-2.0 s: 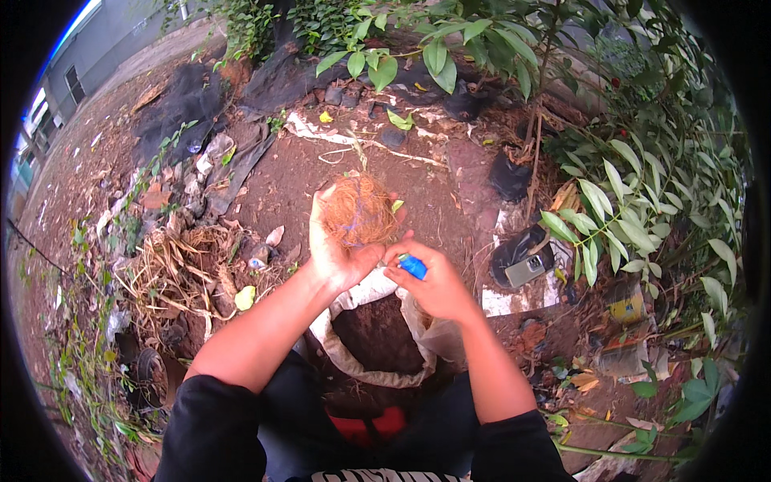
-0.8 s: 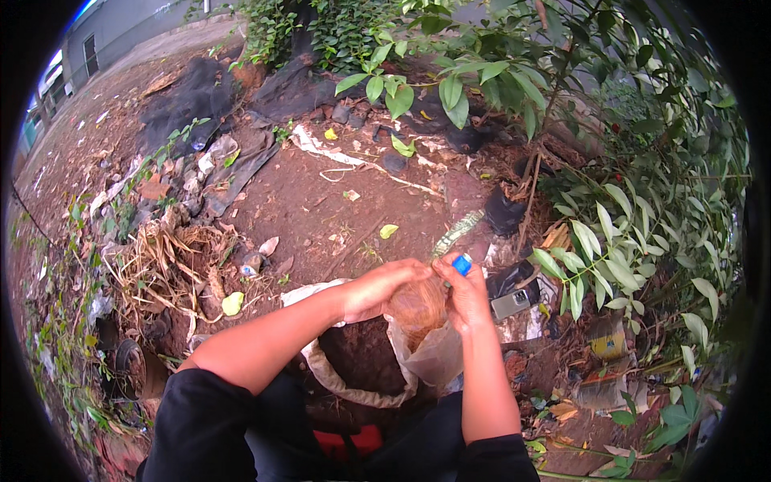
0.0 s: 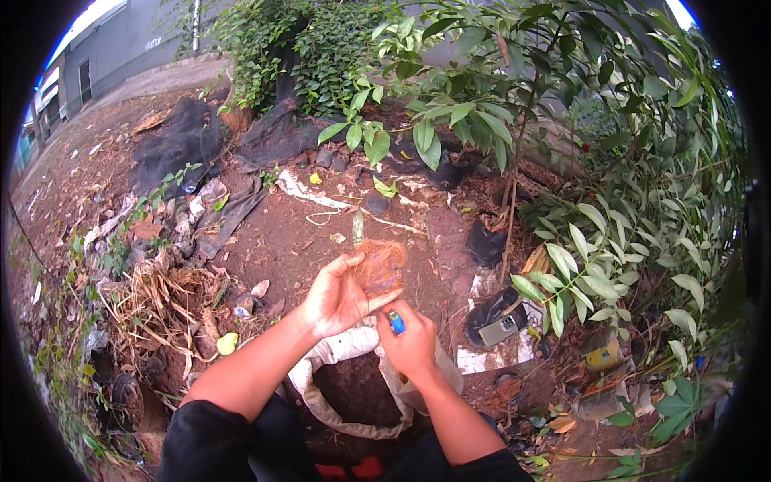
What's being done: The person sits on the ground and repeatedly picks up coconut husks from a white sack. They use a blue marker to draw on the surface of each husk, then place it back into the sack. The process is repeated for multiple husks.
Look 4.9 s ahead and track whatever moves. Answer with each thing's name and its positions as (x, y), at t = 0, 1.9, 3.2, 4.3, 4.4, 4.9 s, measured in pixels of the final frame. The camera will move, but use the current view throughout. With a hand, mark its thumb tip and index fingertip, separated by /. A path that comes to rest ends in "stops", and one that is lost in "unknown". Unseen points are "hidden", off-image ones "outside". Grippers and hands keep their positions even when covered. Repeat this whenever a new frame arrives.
coconut fiber ball with plant leaf: (379, 268) (364, 275) (384, 287) (389, 338) (388, 339) (362, 269)
blue thread spool: (396, 323) (421, 304) (409, 325) (449, 308) (448, 307) (407, 307)
left hand: (359, 253)/(385, 247) (346, 252)/(378, 256) (399, 291)/(394, 274) (387, 360)/(401, 336) (384, 360)/(404, 335) (355, 259)/(375, 243)
right hand: (380, 316)/(388, 310) (398, 308)/(410, 310) (381, 325)/(393, 326) (428, 317)/(438, 315) (430, 320)/(438, 315) (390, 316)/(395, 311)

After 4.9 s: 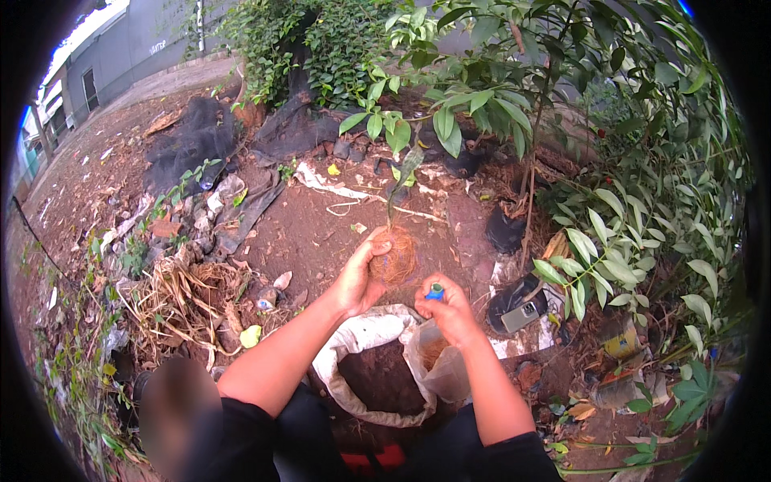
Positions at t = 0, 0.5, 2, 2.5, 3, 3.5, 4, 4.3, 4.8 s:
coconut fiber ball with plant leaf: (392, 255) (389, 255) (419, 314) (416, 324) (406, 331) (397, 291) (375, 241) (347, 239) (386, 190)
blue thread spool: (435, 293) (379, 345) (468, 289) (447, 296) (451, 307) (463, 297) (419, 313) (390, 299) (433, 224)
left hand: (385, 246)/(403, 229) (371, 233)/(397, 232) (432, 302)/(429, 302) (426, 335)/(418, 305) (411, 340)/(420, 314) (387, 277)/(415, 268) (352, 221)/(386, 217) (327, 226)/(356, 223) (369, 172)/(384, 182)
right hand: (419, 302)/(424, 297) (373, 347)/(381, 336) (444, 280)/(446, 288) (424, 303)/(435, 302) (440, 289)/(441, 291) (449, 276)/(450, 277) (400, 312)/(406, 310) (378, 303)/(379, 301) (409, 225)/(418, 225)

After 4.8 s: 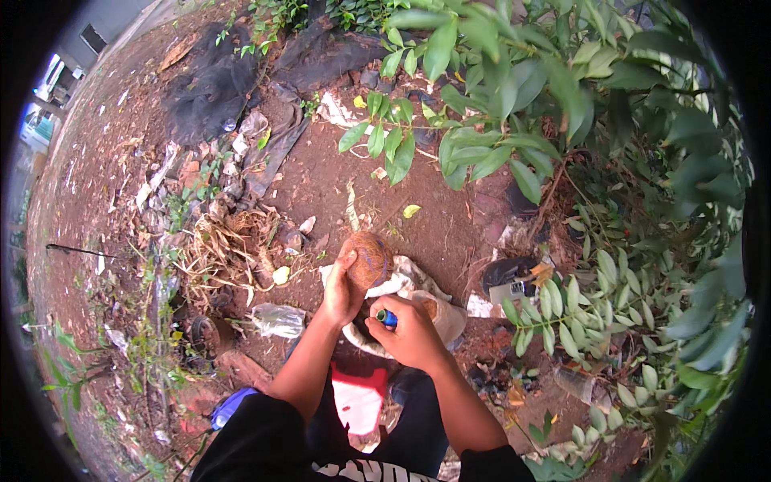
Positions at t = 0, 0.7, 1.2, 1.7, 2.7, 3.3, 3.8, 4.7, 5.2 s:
coconut fiber ball with plant leaf: (366, 259) (339, 241) (369, 264) (371, 267) (381, 232) (353, 286) (376, 331) (284, 325) (275, 332)
blue thread spool: (387, 318) (355, 307) (388, 319) (370, 323) (377, 298) (351, 358) (412, 331) (328, 339) (323, 360)
left hand: (350, 253)/(369, 237) (324, 230)/(342, 220) (355, 253)/(372, 247) (362, 256)/(374, 250) (377, 224)/(387, 217) (348, 279)/(360, 267) (384, 341)/(393, 319) (265, 324)/(286, 307) (255, 332)/(270, 316)
right hand: (368, 321)/(376, 317) (338, 311)/(349, 310) (370, 321)/(379, 320) (356, 325)/(362, 322) (363, 301)/(370, 296) (338, 360)/(348, 352) (394, 326)/(403, 328) (315, 343)/(316, 327) (314, 364)/(310, 341)

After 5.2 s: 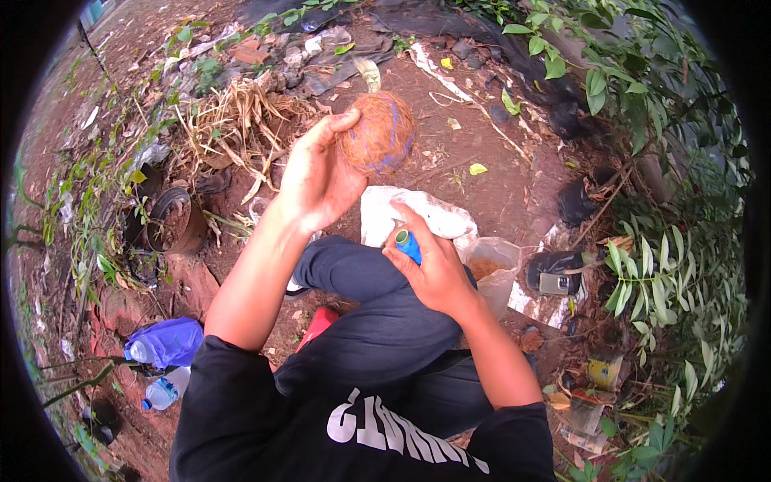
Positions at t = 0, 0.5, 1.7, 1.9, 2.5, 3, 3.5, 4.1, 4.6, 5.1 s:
coconut fiber ball with plant leaf: (377, 134) (476, 112) (534, 210) (528, 202) (503, 228) (488, 166) (499, 175) (505, 179) (505, 153) (519, 158)
blue thread spool: (408, 246) (446, 259) (557, 257) (573, 230) (561, 232) (508, 226) (494, 226) (509, 227) (458, 224) (483, 224)
left hand: (347, 109)/(385, 105) (461, 78)/(486, 90) (542, 240)/(549, 191) (528, 236)/(547, 181) (516, 222)/(523, 216) (480, 131)/(502, 148) (498, 145)/(512, 158) (510, 147)/(517, 160) (492, 126)/(515, 131) (505, 131)/(532, 155)
right hand: (387, 248)/(398, 203) (420, 261)/(428, 243) (523, 242)/(540, 255) (536, 211)/(544, 229) (554, 220)/(550, 222) (493, 213)/(496, 215) (479, 211)/(490, 217) (495, 214)/(502, 219) (450, 218)/(460, 214) (471, 218)/(481, 215)

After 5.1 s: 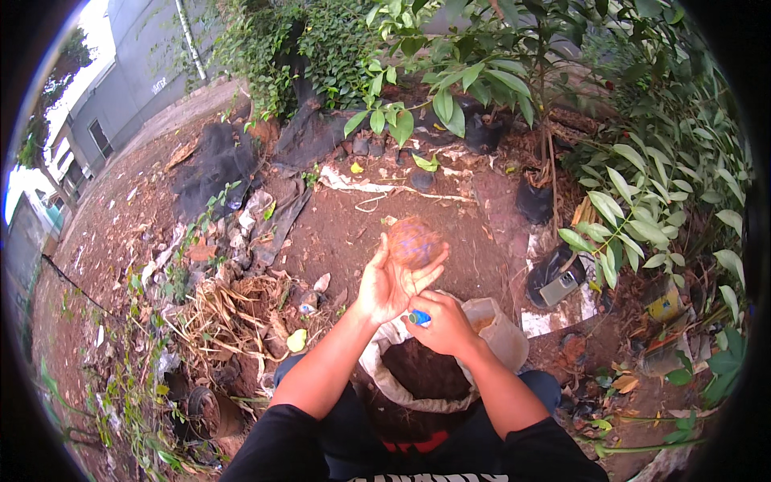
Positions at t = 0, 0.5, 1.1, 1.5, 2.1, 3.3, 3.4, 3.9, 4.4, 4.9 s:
coconut fiber ball with plant leaf: (413, 243) (400, 271) (428, 275) (392, 249) (431, 293) (405, 260) (406, 261) (415, 262) (433, 285) (425, 260)
blue thread spool: (419, 318) (468, 279) (433, 307) (431, 307) (478, 278) (455, 302) (456, 302) (466, 290) (495, 270) (438, 303)
left hand: (385, 233)/(425, 230) (379, 239)/(424, 244) (432, 262)/(425, 260) (375, 231)/(406, 232) (446, 289)/(448, 270) (386, 240)/(425, 244) (386, 241)/(424, 244) (394, 238)/(430, 246) (445, 280)/(441, 267) (426, 250)/(423, 248)
right hand: (405, 321)/(413, 312) (457, 289)/(455, 287) (411, 306)/(425, 304) (407, 308)/(416, 310) (459, 266)/(465, 274) (445, 286)/(436, 285) (448, 282)/(439, 282) (467, 277)/(450, 277) (485, 260)/(483, 269) (419, 296)/(430, 295)

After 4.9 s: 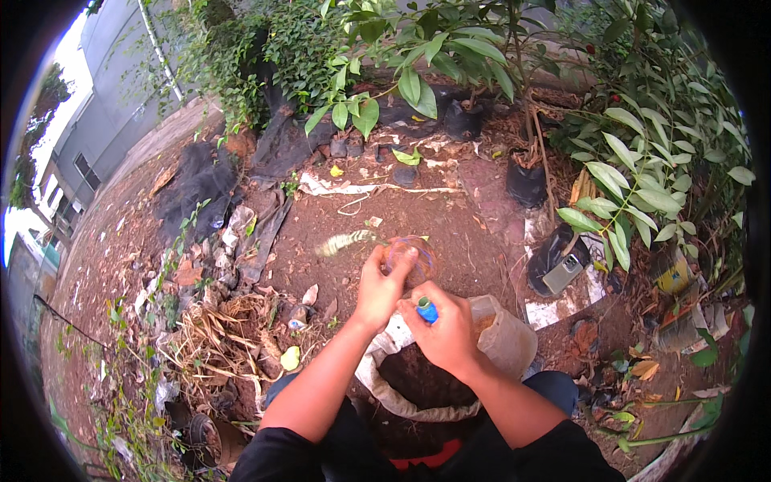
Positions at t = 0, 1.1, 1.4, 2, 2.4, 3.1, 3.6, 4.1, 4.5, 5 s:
coconut fiber ball with plant leaf: (408, 261) (396, 260) (407, 268) (428, 285) (424, 281) (430, 302) (434, 280) (429, 276) (449, 291) (435, 269)
blue thread spool: (426, 311) (466, 279) (473, 276) (473, 272) (479, 267) (474, 283) (439, 311) (426, 327) (496, 289) (443, 323)
left hand: (407, 250)/(405, 248) (367, 240)/(408, 241) (378, 243)/(419, 246) (439, 280)/(428, 255) (440, 300)/(431, 257) (422, 327)/(445, 298) (439, 302)/(435, 272) (455, 284)/(425, 259) (455, 295)/(452, 263) (457, 296)/(437, 250)
right hand: (403, 305)/(416, 303) (434, 284)/(446, 285) (440, 284)/(452, 283) (442, 274)/(455, 288) (452, 265)/(464, 278) (448, 290)/(461, 290) (411, 313)/(422, 310) (398, 323)/(416, 322) (484, 263)/(483, 273) (410, 326)/(431, 328)

